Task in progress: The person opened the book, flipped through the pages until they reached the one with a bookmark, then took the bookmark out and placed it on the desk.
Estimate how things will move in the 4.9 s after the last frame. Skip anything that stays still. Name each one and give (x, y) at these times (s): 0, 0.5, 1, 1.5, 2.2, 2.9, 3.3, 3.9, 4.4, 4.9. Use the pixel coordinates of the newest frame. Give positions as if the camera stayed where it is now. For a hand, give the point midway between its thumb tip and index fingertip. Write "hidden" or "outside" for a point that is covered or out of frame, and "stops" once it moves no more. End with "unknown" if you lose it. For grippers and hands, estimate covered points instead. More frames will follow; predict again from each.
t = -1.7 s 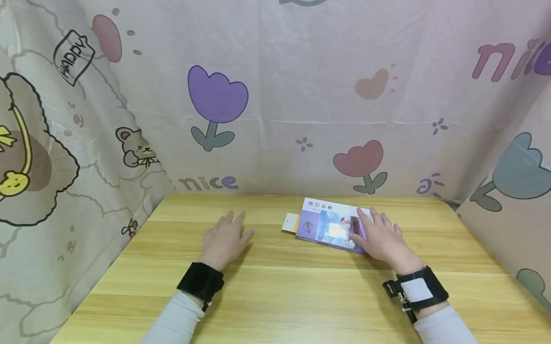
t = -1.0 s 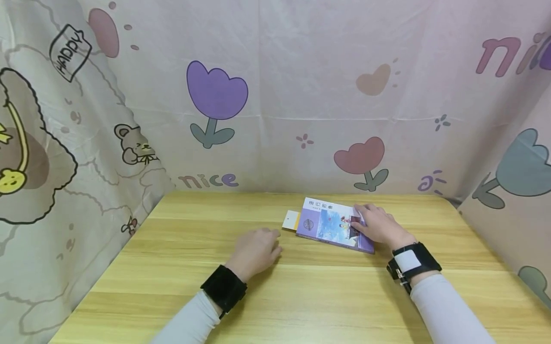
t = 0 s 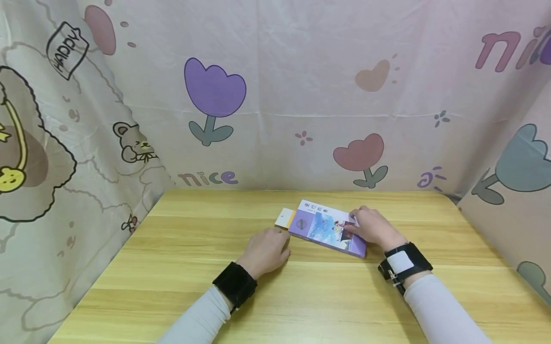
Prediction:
purple and white paperback book: (328, 227) (324, 231) (319, 235) (313, 241) (308, 243) (304, 246) (304, 248) (306, 252) (308, 255) (309, 256)
left hand: (282, 250) (283, 247) (281, 250) (279, 242) (276, 239) (278, 242) (279, 246) (282, 251) (285, 254) (286, 255)
right hand: (344, 223) (341, 229) (340, 237) (337, 247) (330, 261) (323, 270) (322, 274) (325, 277) stops

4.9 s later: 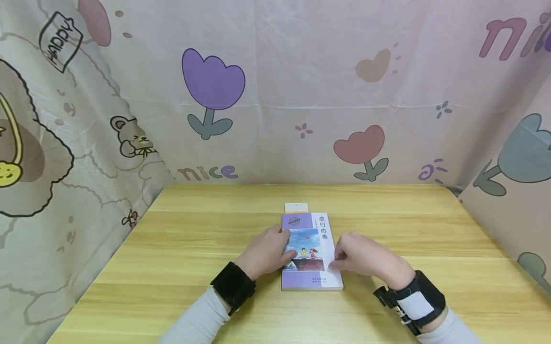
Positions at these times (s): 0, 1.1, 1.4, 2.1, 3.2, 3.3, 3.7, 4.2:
left hand: (288, 249) (288, 267) (288, 269) (290, 268) (297, 270) stops
right hand: (330, 272) (328, 250) (329, 250) (332, 249) (337, 248) stops

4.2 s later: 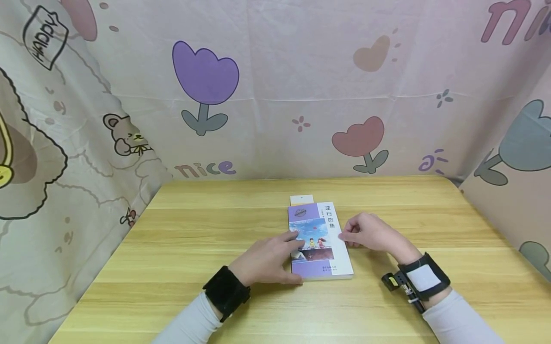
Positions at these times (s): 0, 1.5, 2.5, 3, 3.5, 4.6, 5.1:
purple and white paperback book: (319, 240) (318, 239) (317, 239) (316, 240) (314, 240) (300, 238) (296, 238)
left hand: (299, 264) (299, 255) (290, 241) (287, 231) (274, 219) (258, 220) (258, 233)
right hand: (339, 241) (340, 234) (329, 234) (309, 232) (294, 234) (278, 242) (275, 251)

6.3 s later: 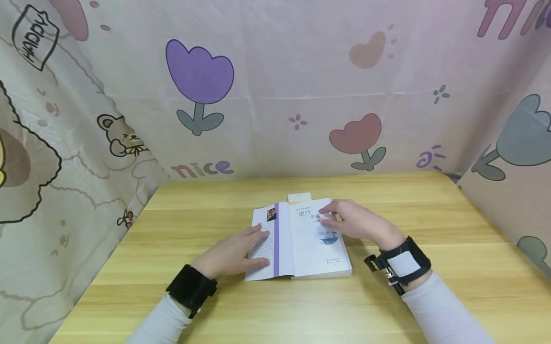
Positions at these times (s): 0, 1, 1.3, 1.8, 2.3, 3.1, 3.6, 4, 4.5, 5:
right hand: (315, 220) (329, 219) (328, 219) (330, 221) (332, 218) (334, 217) (330, 217) (326, 219) (318, 222) (310, 222)

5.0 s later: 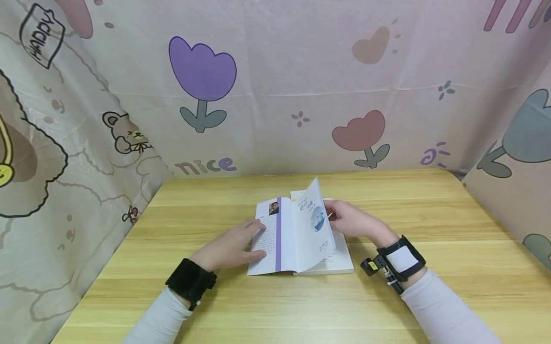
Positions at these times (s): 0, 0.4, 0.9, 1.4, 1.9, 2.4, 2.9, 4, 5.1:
left hand: (260, 243) (259, 242) (259, 243) (258, 243) (258, 242) (258, 241) (257, 241) (244, 222) (259, 234)
right hand: (312, 219) (309, 221) (305, 225) (300, 229) (295, 232) (293, 234) (292, 235) (286, 242) (282, 247)

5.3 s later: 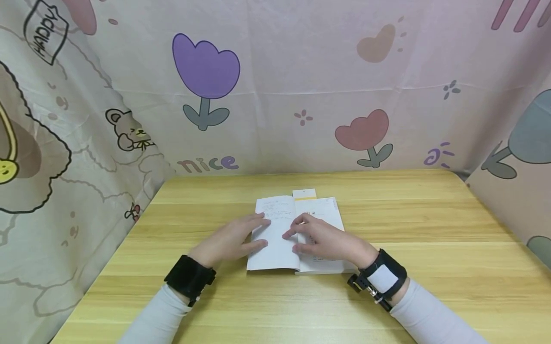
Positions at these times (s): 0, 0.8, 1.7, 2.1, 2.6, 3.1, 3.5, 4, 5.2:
right hand: (284, 246) (285, 247) (308, 226) (323, 221) (333, 221) (336, 222) stops

